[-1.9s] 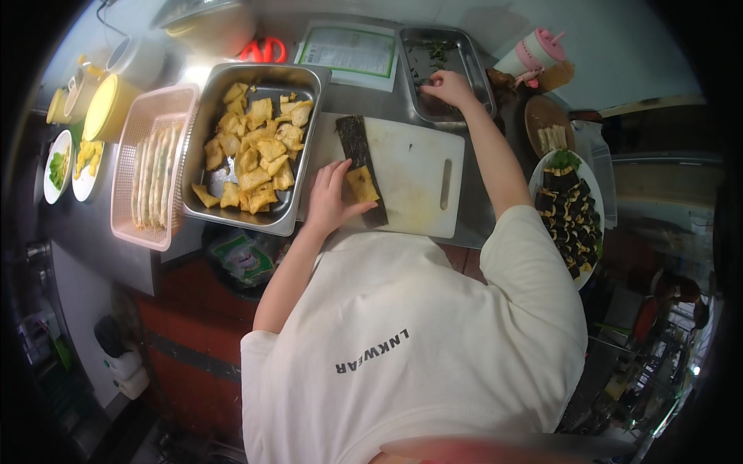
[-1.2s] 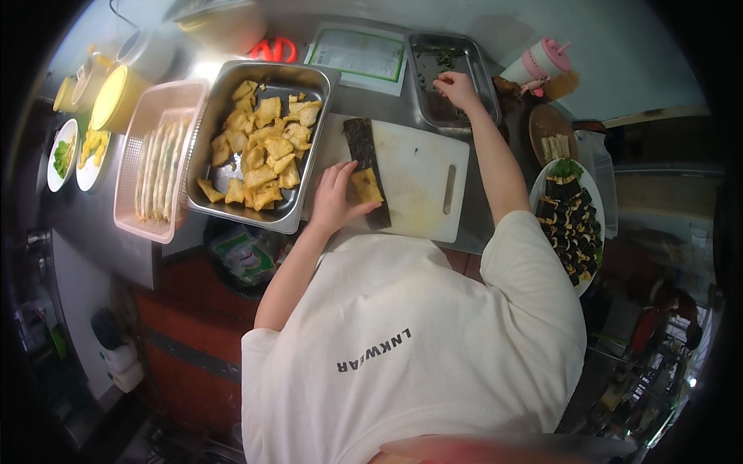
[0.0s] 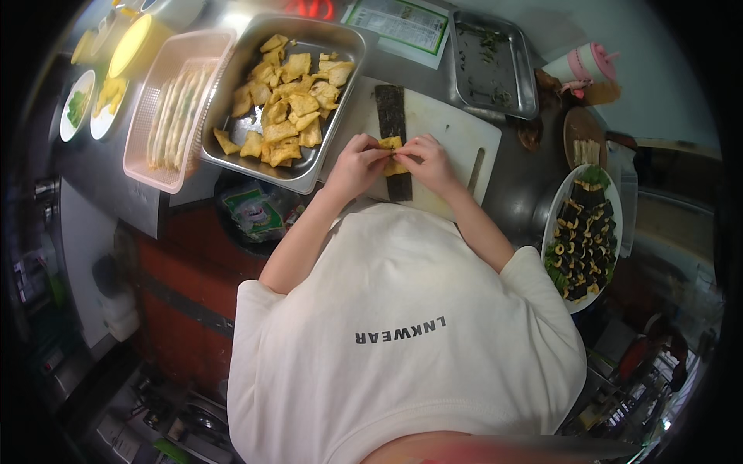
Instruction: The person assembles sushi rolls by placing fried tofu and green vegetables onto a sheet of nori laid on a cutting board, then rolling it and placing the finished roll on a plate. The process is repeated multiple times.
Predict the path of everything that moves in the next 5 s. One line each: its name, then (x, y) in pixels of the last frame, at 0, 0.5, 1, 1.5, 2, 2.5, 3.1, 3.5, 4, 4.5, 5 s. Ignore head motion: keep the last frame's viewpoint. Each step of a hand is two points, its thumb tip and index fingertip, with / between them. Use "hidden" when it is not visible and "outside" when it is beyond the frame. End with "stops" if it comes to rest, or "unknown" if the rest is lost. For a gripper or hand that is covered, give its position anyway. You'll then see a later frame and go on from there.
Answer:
dark nori strip: (392, 128) (392, 128) (394, 135) (400, 136) (407, 133) (408, 127) (409, 125) (411, 123) (414, 120) (415, 114) (416, 113)
left hand: (383, 159)/(389, 151) (383, 169)/(390, 160) (390, 169)/(388, 160) (387, 177)/(394, 162) (390, 173)/(398, 163) (393, 169)/(397, 161) (394, 165)/(400, 153) (391, 159)/(395, 148) (393, 153)/(399, 141) (393, 140)/(397, 130) (394, 131)/(401, 121)
right hand: (399, 157)/(400, 154) (400, 160)/(399, 152) (410, 195)/(404, 183) (406, 190)/(404, 184) (405, 170)/(407, 166) (403, 170)/(405, 161) (405, 163)/(405, 151) (404, 157)/(406, 151) (406, 156)/(406, 143) (409, 146)/(408, 136) (410, 142)/(408, 131)

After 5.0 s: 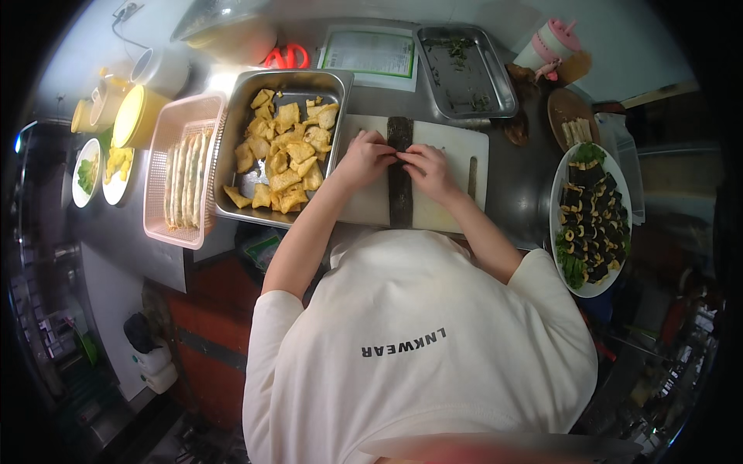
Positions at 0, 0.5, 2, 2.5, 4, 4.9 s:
dark nori strip: (401, 139) (400, 136) (401, 122) (425, 141) (585, 209) hidden
left hand: (389, 159)/(393, 148) (392, 151)/(393, 143) (392, 133)/(395, 123) (424, 155)/(431, 148) (392, 183)/(391, 168) (410, 185)/(401, 160)
right hand: (405, 166)/(402, 156) (405, 156)/(401, 146) (409, 122)/(403, 113) (432, 147)/(425, 139) (577, 205)/(584, 193) (305, 182)/(273, 162)

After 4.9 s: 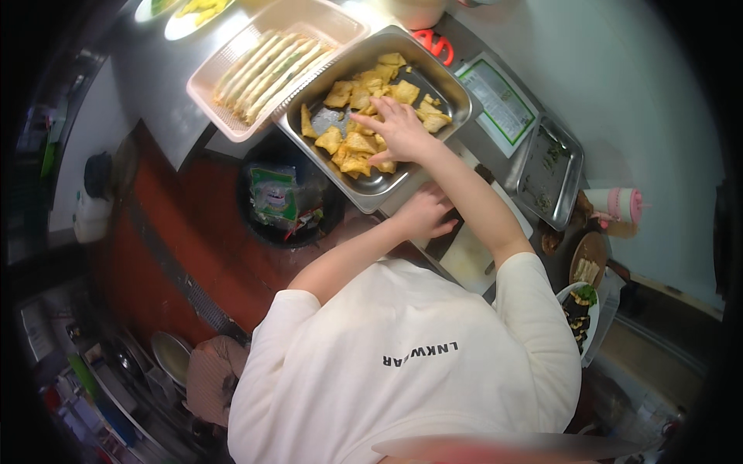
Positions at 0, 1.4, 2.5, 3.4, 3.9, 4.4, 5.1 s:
fried tofu slice: hidden (380, 122) (484, 185) (450, 226) stops
green vegetable sprig: hidden hidden hidden hidden (531, 204) (483, 203) (449, 225)
left hand: (452, 224)/(461, 201) (440, 230)/(450, 213) (436, 222)/(445, 205) (428, 243)/(449, 201) (427, 235)/(445, 202) (430, 213)/(440, 195) (439, 225)/(445, 223)
right hand: (371, 157)/(358, 119) (382, 156)/(376, 141) (499, 192)/(499, 183) (535, 209)/(537, 203) (531, 204)/(537, 204) (483, 214)/(485, 209) (467, 240)/(470, 232)

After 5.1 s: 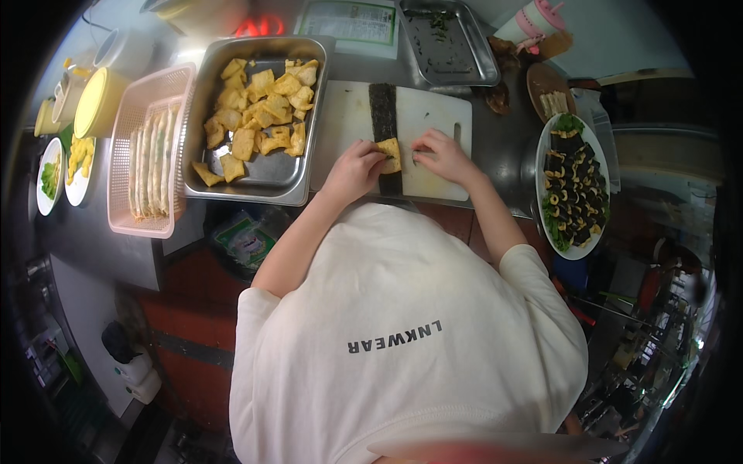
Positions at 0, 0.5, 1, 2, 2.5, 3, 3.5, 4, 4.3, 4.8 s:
dark nori strip: (385, 132) (385, 132) (385, 132) (385, 125) (384, 124) (384, 122) (384, 120) stops
fried tofu slice: (389, 155) (388, 156) (388, 156) (388, 148) (388, 150) (388, 146) (388, 144) (390, 141) hidden hidden
left hand: (381, 163)/(384, 158) (381, 162)/(381, 154) (381, 164)/(383, 159) (382, 165)/(381, 160) (386, 179)/(382, 161) (383, 158)/(381, 155) (381, 152)/(380, 148) (383, 159)/(384, 144) (382, 150)/(382, 138) (381, 145)/(385, 137)
right hand: (418, 156)/(415, 148) (390, 154)/(390, 151) (406, 173)/(403, 164) (398, 164)/(398, 152) (396, 164)/(396, 163) (393, 166)/(392, 154) (395, 162)/(392, 150) (394, 150)/(391, 141) (396, 153)/(390, 140) (394, 145)/(389, 133)

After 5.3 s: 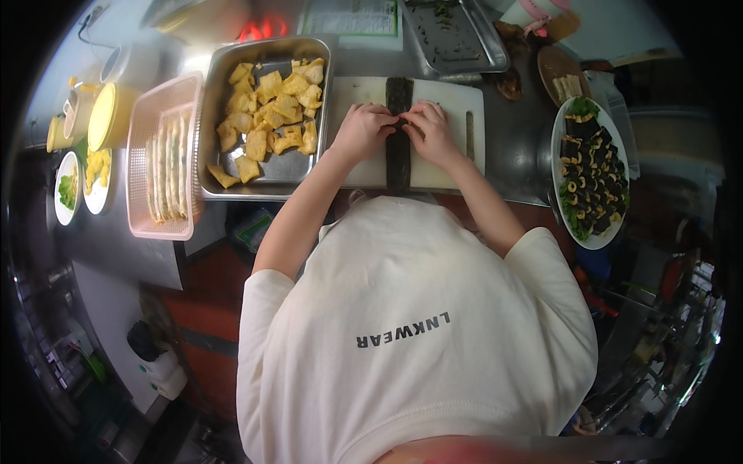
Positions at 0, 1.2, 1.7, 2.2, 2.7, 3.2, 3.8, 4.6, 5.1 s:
dark nori strip: (399, 104) (402, 102) (402, 105) (406, 100) (405, 97) (404, 96) (411, 86) (429, 124) (562, 154)
left hand: (391, 131)/(395, 122) (395, 119)/(403, 105) (397, 115)/(400, 103) (397, 110)/(399, 97) (390, 108)/(398, 94) (393, 106)/(401, 91) (395, 98)/(405, 87) (417, 113)/(421, 121) (372, 124)/(378, 117)
right hand: (407, 127)/(403, 114) (408, 121)/(407, 110) (407, 117)/(411, 107) (409, 117)/(408, 104) (408, 113)/(408, 101) (409, 102)/(409, 93) (411, 93)/(410, 83) (432, 135)/(431, 118) (558, 158)/(559, 150)

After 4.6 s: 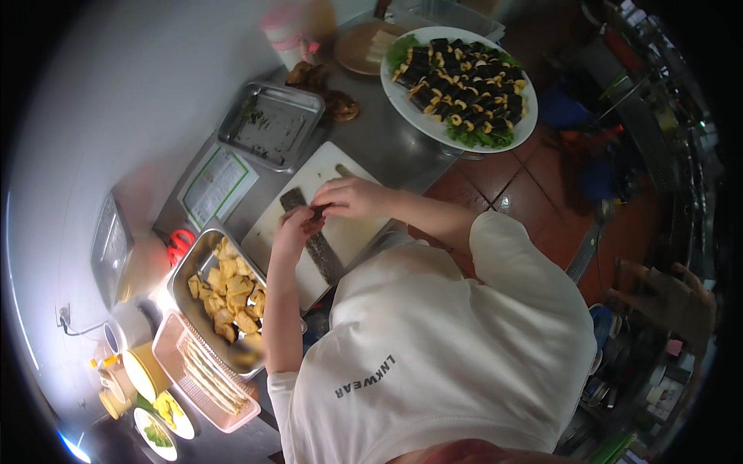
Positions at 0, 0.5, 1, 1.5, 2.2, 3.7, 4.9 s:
dark nori strip: (316, 213) (417, 113) (454, 115) (451, 118) hidden hidden hidden
fried tofu slice: hidden hidden hidden hidden (233, 244) (220, 247) (318, 220)
left hand: (307, 209)/(317, 208) (291, 246)/(293, 234) (298, 251)/(298, 240) (325, 260)/(321, 243) (330, 249)/(312, 242) (334, 247)/(312, 242) (334, 252)/(305, 245)
right hand: (328, 214)/(314, 207) (420, 118)/(416, 111) (446, 125)/(448, 122) (376, 176)/(374, 167) (308, 234)/(295, 231) (216, 257)/(214, 251) (311, 218)/(304, 218)

